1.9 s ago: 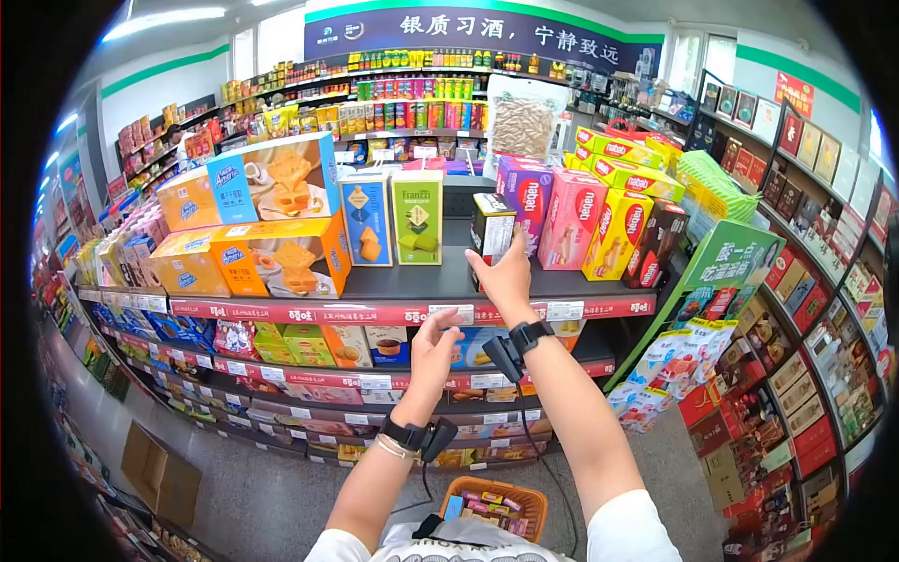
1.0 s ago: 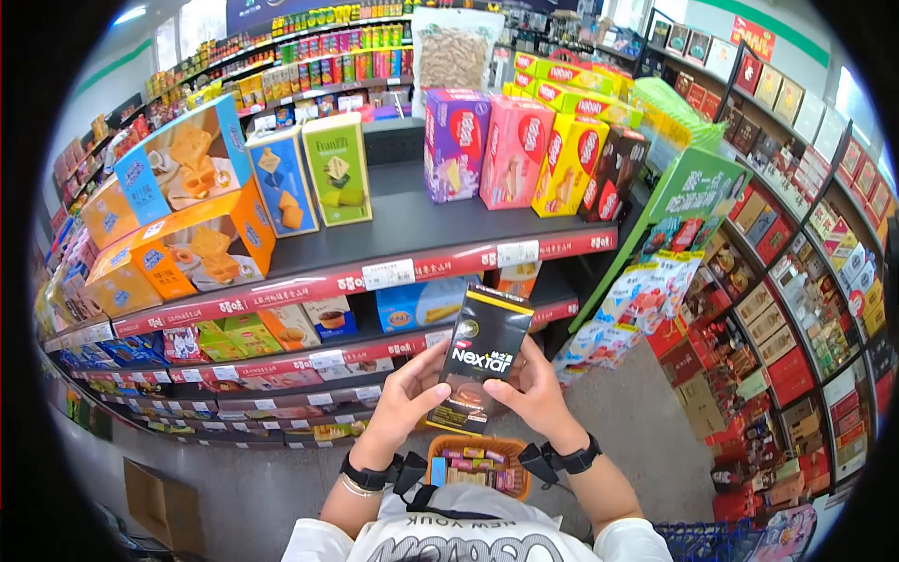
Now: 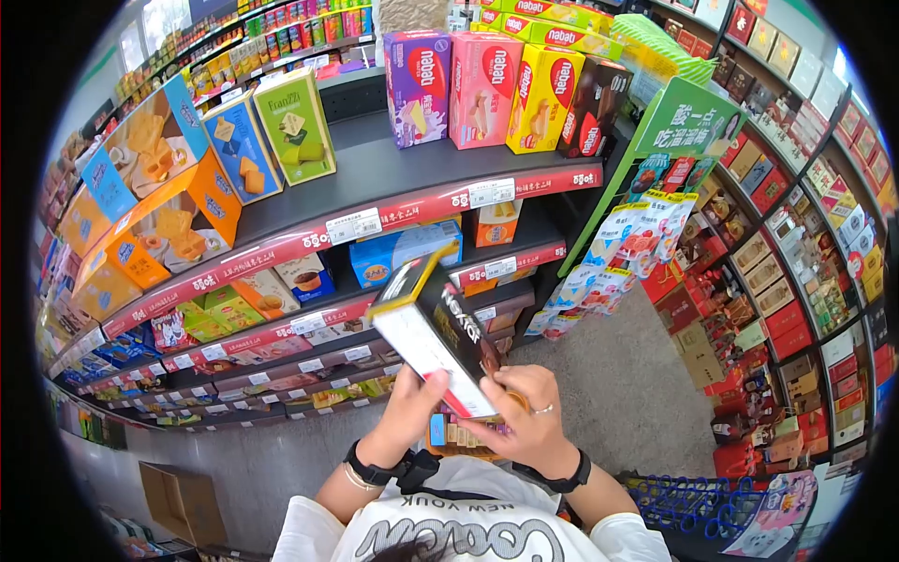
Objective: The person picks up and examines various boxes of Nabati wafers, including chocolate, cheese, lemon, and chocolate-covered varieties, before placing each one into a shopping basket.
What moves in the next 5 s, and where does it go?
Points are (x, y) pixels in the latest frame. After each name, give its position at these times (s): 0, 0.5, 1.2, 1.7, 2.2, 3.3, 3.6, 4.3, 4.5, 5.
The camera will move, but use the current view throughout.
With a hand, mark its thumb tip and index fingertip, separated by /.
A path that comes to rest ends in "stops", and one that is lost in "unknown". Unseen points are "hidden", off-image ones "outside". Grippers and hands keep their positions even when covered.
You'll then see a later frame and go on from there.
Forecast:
black Nextar box: (440, 334) (441, 357) (487, 376) (498, 373) (501, 364) (487, 369) (493, 375) (509, 364) (504, 363) (526, 433)
left hand: (440, 370)/(449, 339) (466, 389)/(422, 325) (440, 405)/(407, 335) (446, 401)/(418, 335) (456, 395)/(428, 324) (406, 357)/(428, 324) (425, 342)/(439, 320) (454, 327)/(464, 322) (493, 358)/(481, 310) (517, 441)/(534, 419)
right hand: (468, 420)/(482, 383) (482, 425)/(493, 382) (552, 395)/(572, 334) (562, 391)/(584, 337) (566, 386)/(583, 329) (555, 388)/(579, 330) (555, 381)/(555, 355) (572, 380)/(559, 361) (562, 386)/(559, 366) (529, 453)/(541, 425)

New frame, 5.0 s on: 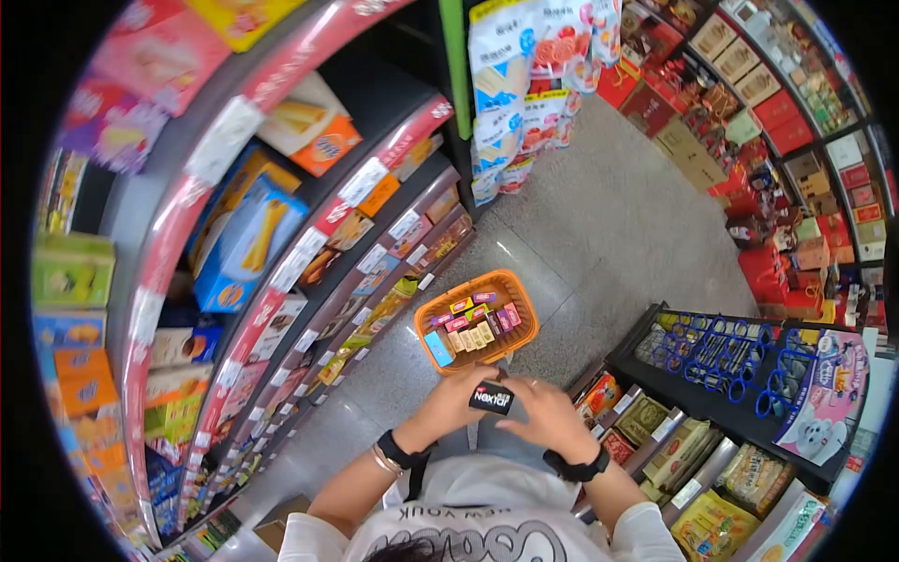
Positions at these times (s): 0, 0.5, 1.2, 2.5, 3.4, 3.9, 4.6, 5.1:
black Nextar box: (492, 398) (499, 314) (511, 279) (491, 298) (494, 299) (494, 299) hidden hidden
purple Nabati wafer box: (110, 124) (110, 124) (110, 124) (110, 124) (110, 124) (110, 124) (110, 124) (102, 106)
left hand: (487, 407)/(496, 373) (495, 327)/(492, 307) (475, 326)/(474, 321) (485, 297)/(484, 285) (492, 304)/(488, 300) (458, 344)/(454, 337) (150, 390)/(135, 361) unknown
right hand: (505, 421)/(507, 382) (505, 329)/(508, 310) (511, 288)/(517, 274) (500, 299)/(494, 290) (496, 295)/(499, 293) (485, 350)/(486, 345) (130, 376)/(109, 344) unknown

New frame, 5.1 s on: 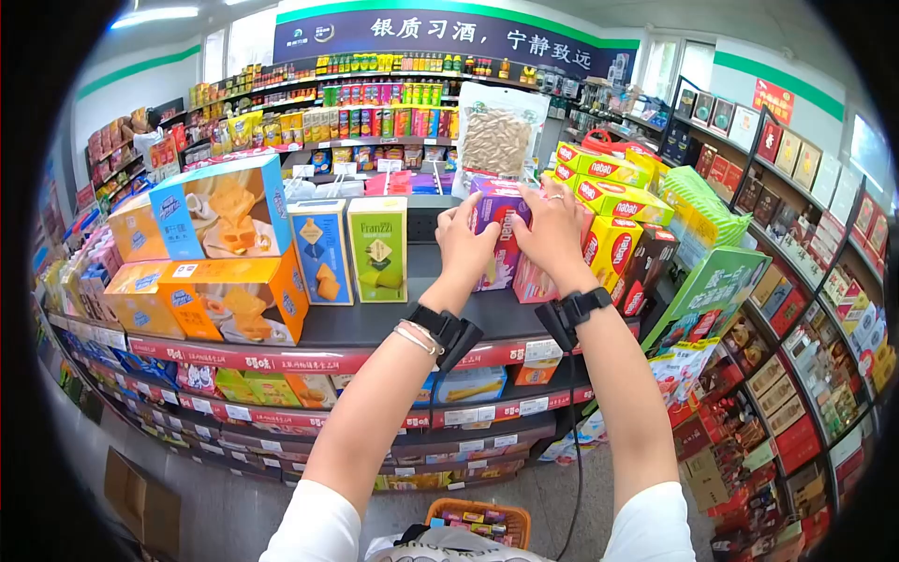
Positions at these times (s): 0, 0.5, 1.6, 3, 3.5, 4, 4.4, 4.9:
purple Nabati wafer box: (497, 233) (495, 235) (499, 415) (526, 458) (542, 447) (529, 457) (531, 459) (521, 460)
left hand: (494, 228)/(476, 194) (496, 239)/(467, 208) (491, 426)/(486, 394) (538, 476)/(534, 442) (501, 459)/(493, 431) (478, 444)/(479, 427) (479, 450)/(479, 432) (464, 445)/(463, 426)
right hand: (517, 217)/(522, 187) (516, 225)/(519, 201) (519, 452)/(523, 428) (531, 477)/(542, 438) (592, 451)/(601, 431) (588, 471)/(611, 433) (562, 476)/(613, 429) (590, 465)/(607, 430)

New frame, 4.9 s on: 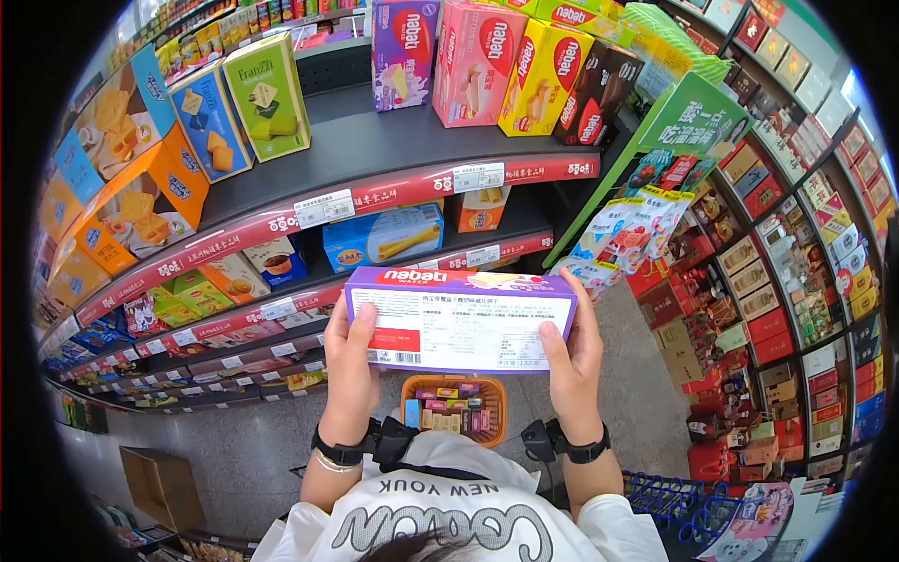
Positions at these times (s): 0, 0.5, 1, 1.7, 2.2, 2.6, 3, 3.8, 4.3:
purple Nabati wafer box: (461, 320) (454, 314) (443, 305) (460, 321) (504, 408) (501, 421) (492, 409) (494, 395) (490, 393)
left hand: (366, 303)/(370, 279) (364, 303)/(369, 278) (351, 295)/(360, 275) (371, 308)/(379, 289) (474, 377)/(476, 377) (475, 408)/(475, 410) (475, 401)/(474, 403) (469, 403)/(466, 405) (463, 402)/(459, 403)
right hand: (543, 324)/(564, 272) (521, 324)/(565, 272) (501, 384)/(474, 340) (534, 369)/(560, 322) (532, 440)/(525, 434) (517, 433)/(545, 411) (501, 417)/(516, 411) (492, 410)/(500, 404) (486, 400)/(498, 391)

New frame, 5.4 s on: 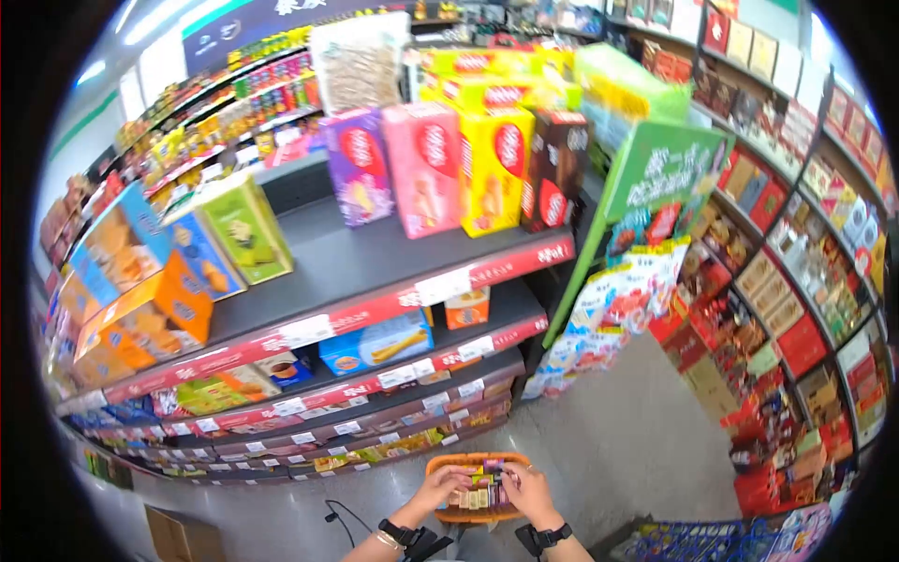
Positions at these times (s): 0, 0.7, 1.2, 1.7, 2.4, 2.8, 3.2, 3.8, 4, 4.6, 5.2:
pink Nabati wafer box: (424, 169) (424, 169) (423, 169) (431, 195) (450, 396) (450, 429) (463, 438) (468, 422) (460, 431) (453, 441) (447, 440)
left hand: (460, 477)/(466, 472) (405, 194)/(394, 151) (411, 159)/(391, 127) (400, 173)/(377, 157) (366, 413)/(354, 363) (374, 427)/(359, 384) (386, 425)/(381, 389) (400, 465)/(401, 411) (400, 476)/(387, 417) (386, 452)/(386, 429) (439, 475)/(431, 434)
right hand: (505, 478)/(504, 469) (426, 211)/(430, 176) (458, 182)/(470, 151) (429, 205)/(454, 164) (515, 418)/(531, 373) (506, 457)/(531, 389) (507, 494)/(539, 411) (470, 483)/(551, 385) (476, 489)/(525, 417) (522, 448)/(526, 443) (438, 477)/(458, 436)

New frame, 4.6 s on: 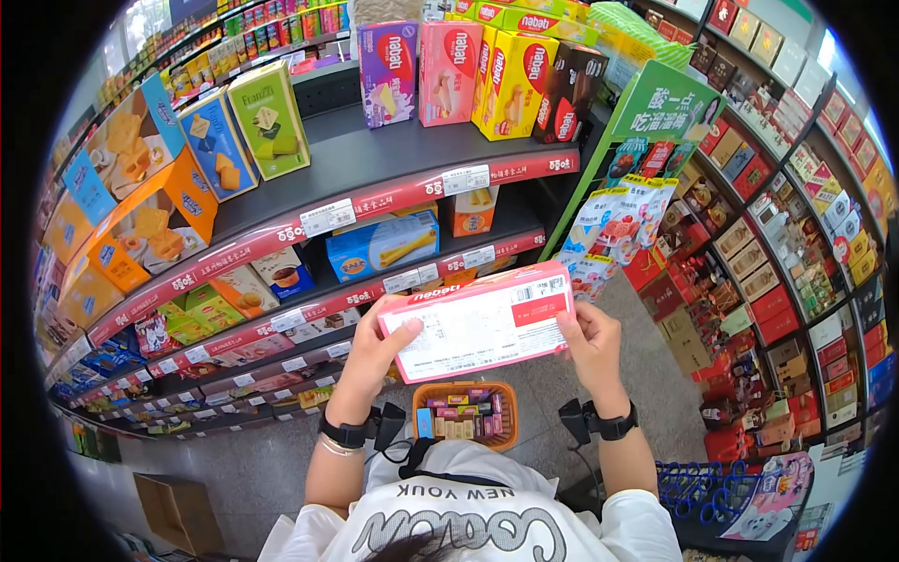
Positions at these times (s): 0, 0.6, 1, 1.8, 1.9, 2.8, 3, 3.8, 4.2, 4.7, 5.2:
pink Nabati wafer box: (478, 323) (476, 318) (468, 299) (478, 333) (477, 334) (494, 343) (511, 351) (492, 429) (485, 419) (491, 413) (505, 390)
left hand: (421, 323)/(418, 303) (475, 347)/(465, 304) (420, 299)/(409, 274) (406, 310)/(405, 289) (406, 310)/(403, 290) (447, 337)/(424, 288) (463, 348)/(459, 307) (474, 412)/(469, 406) (474, 417)/(468, 415) (479, 415)/(473, 417) (478, 389)/(477, 390)
right hand: (556, 314)/(554, 315) (482, 340)/(503, 292) (519, 331)/(537, 295) (543, 314)/(552, 291) (541, 316)/(551, 293) (555, 341)/(572, 310) (554, 377)/(571, 356) (504, 436)/(512, 435) (498, 419)/(510, 415) (498, 423)/(511, 416) (506, 412)/(506, 408)

